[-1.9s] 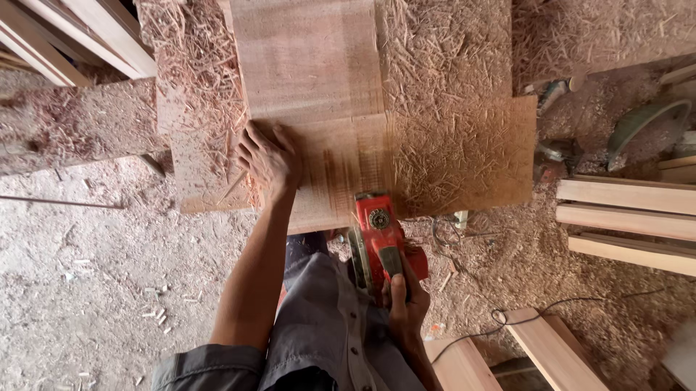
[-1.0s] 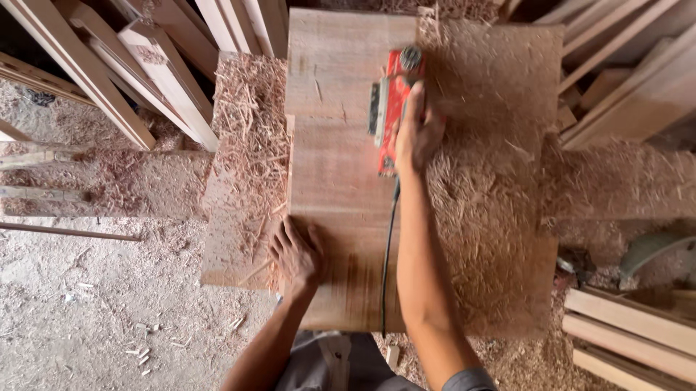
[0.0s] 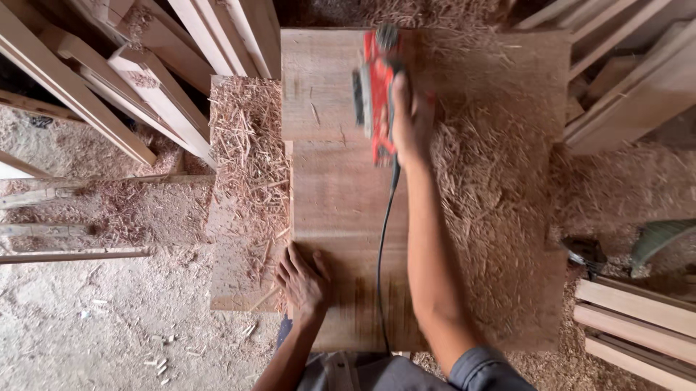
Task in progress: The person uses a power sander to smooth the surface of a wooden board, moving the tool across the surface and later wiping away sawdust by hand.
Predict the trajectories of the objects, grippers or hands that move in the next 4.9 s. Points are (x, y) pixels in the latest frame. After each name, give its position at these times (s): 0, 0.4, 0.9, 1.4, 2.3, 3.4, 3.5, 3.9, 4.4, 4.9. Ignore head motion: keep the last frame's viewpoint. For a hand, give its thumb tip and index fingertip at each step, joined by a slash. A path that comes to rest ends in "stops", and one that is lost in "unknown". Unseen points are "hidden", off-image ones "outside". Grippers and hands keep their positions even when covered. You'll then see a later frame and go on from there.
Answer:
red electric planer with black cord: (381, 96) (396, 241) (434, 387) (421, 203) (430, 21) (424, 330) (421, 317) (412, 156) (397, 5) (399, 22)
thin wooden pencil: (264, 298) (261, 288) (245, 291) (295, 257) (306, 245) (294, 247) (292, 242) (297, 237) (304, 232) (302, 242)
left hand: (316, 252)/(289, 243) (310, 233)/(282, 226) (299, 233)/(270, 223) (349, 228)/(335, 206) (363, 230)/(352, 208) (347, 215)/(335, 195) (346, 214)/(335, 193) (354, 207)/(343, 187) (358, 220)/(347, 200) (357, 232)/(347, 209)
right hand: (400, 80)/(387, 77) (410, 256)/(404, 229) outside (443, 201)/(429, 216) outside (444, 367)/(443, 341) (442, 349)/(437, 323) (431, 145)/(416, 156) outside outside/(406, 4)

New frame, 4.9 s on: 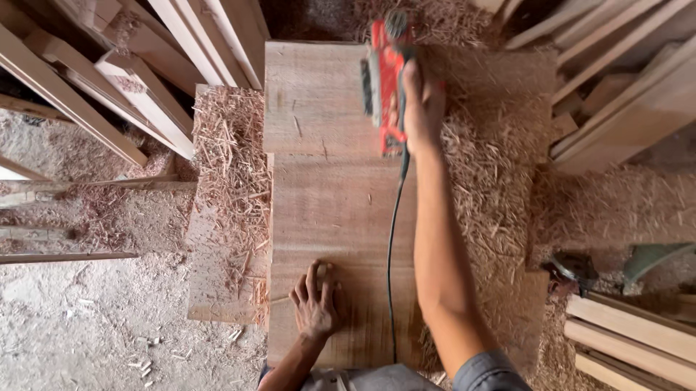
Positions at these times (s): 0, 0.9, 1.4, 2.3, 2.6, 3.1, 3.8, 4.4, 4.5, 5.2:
red electric planer with black cord: (389, 85) outside (421, 283) (424, 82) (423, 73) (409, 192) outside (449, 268) (449, 231) (459, 88)
thin wooden pencil: (280, 300) (255, 289) (275, 299) (283, 292) (285, 298) (288, 309) (279, 303) (278, 288) (280, 287) (286, 272)
left hand: (339, 288)/(329, 263) (318, 255)/(304, 234) (334, 259)/(319, 243) (347, 266)/(332, 246) (346, 271)/(332, 253) (349, 271)/(330, 253) (338, 261)/(319, 245) (339, 252)/(324, 234) (342, 254)/(327, 235) (347, 251)/(334, 232)
right hand: (412, 62)/(397, 65) outside (439, 288)/(423, 296) (454, 43)/(443, 47) (452, 30)/(442, 51) (426, 187)/(409, 172) outside (468, 280)/(450, 285) (470, 235)/(454, 246) (491, 55)/(469, 77)

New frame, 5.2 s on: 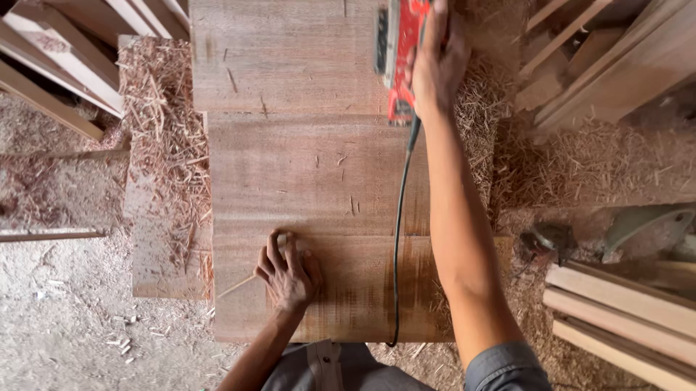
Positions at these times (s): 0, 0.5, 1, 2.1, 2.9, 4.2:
red electric planer with black cord: (407, 52) (388, 21) (389, 132) (430, 321) (418, 48) (455, 350)
thin wooden pencil: (237, 286) (248, 294) (249, 304) (259, 308) (270, 297) (275, 306)
left hand: (306, 251)/(289, 233) (312, 258)/(295, 240) (308, 259)/(290, 243) (323, 272)/(315, 253) (343, 277)/(333, 257) (342, 267)/(326, 251)
right hand: (439, 7)/(419, 37) outside (409, 126)/(392, 115) (457, 339)/(437, 325) outside/(442, 26) (481, 389)/(470, 348)

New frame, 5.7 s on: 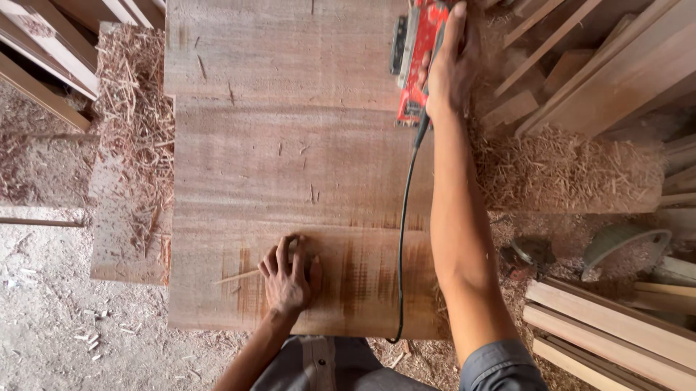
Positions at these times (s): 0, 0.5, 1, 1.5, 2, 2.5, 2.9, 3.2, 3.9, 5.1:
red electric planer with black cord: (422, 59) outside (400, 198) (450, 342) (449, 227) (443, 77) (443, 17) (440, 7) (437, 246) (451, 181)
thin wooden pencil: (237, 277) (241, 278) (256, 268) (282, 223) (286, 213) (285, 221) (288, 218) (289, 220) (285, 236) (274, 245)
left hand: (316, 259)/(301, 236) (314, 255)/(302, 236) (323, 257)/(311, 236) (351, 191)/(339, 177) (350, 189)/(336, 171) (357, 205)/(345, 184) (360, 205)/(347, 183) (360, 207)/(348, 188) (350, 203)/(335, 187) (345, 213)/(325, 192)
right hand: (461, 8)/(444, 18) outside (418, 197)/(405, 186) (470, 374)/(468, 345) (472, 234)/(457, 240) (480, 44)/(460, 60) outside outside (452, 257)/(442, 238) (477, 172)/(458, 170)

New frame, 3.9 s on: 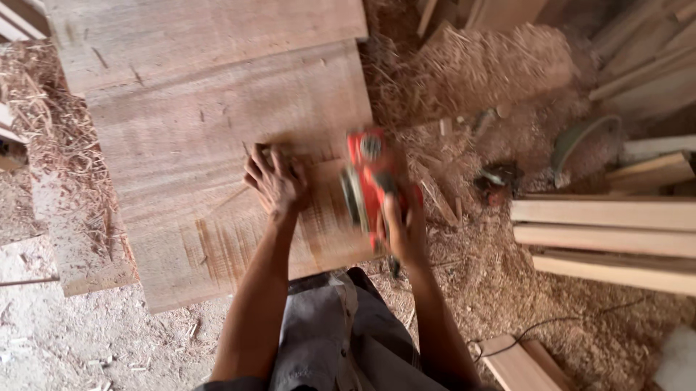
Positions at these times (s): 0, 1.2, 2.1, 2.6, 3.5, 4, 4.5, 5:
red electric planer with black cord: (376, 191) (381, 125) outside (348, 70) (484, 272) (461, 228) (448, 206) (450, 196)
thin wooden pencil: (228, 201) (217, 212) (215, 183) (217, 196) (357, 282) (361, 272) (365, 248) (386, 255)
left hand: (293, 159)/(275, 145) (287, 170)/(263, 151) (290, 155)/(271, 134) (284, 164)/(261, 143) (430, 246)/(425, 225) (436, 228)/(404, 202) (424, 182)/(391, 191) (422, 172)/(391, 194)
right hand: (389, 200)/(381, 183) (404, 113)/(388, 113) outside (370, 45)/(361, 35) (497, 293)/(488, 260) (473, 235)/(455, 204) (463, 205)/(448, 184) (468, 203)/(446, 179)

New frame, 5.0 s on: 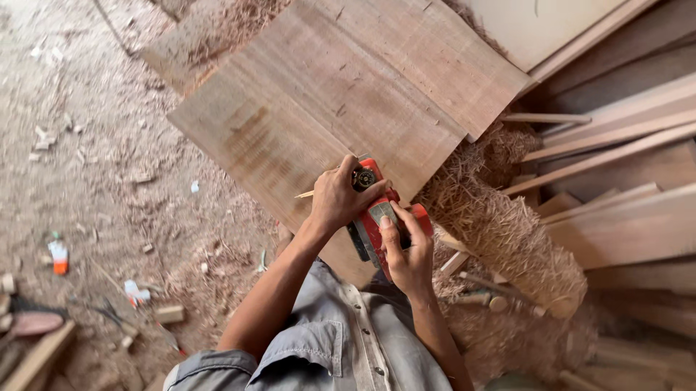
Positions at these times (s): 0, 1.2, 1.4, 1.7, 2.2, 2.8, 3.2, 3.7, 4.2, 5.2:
red electric planer with black cord: (380, 214) (410, 239) (411, 248) (416, 252) (416, 269) (365, 255) (314, 203) (248, 111) (190, 58) (380, 251)
thin wooden pencil: (304, 194) (328, 233) (327, 238) (329, 232) hidden hidden hidden (353, 223) hidden hidden
left hand: (386, 184)/(356, 174) (383, 205)/(379, 189) (389, 220)/(382, 196) (398, 226)/(384, 205) (301, 200)/(297, 194) (286, 201)/(284, 195) (291, 228)/(288, 219) (367, 226)/(368, 233) (237, 236)/(244, 246) (303, 225)/(299, 219)
right hand: (386, 223)/(390, 204) (410, 248)/(416, 239) (409, 257)/(413, 249) (417, 265)/(417, 257) (433, 271)/(438, 282) (378, 262)/(380, 271) (319, 193)/(328, 210) (241, 83)/(250, 105) (177, 28)/(187, 52) (399, 257)/(400, 265)

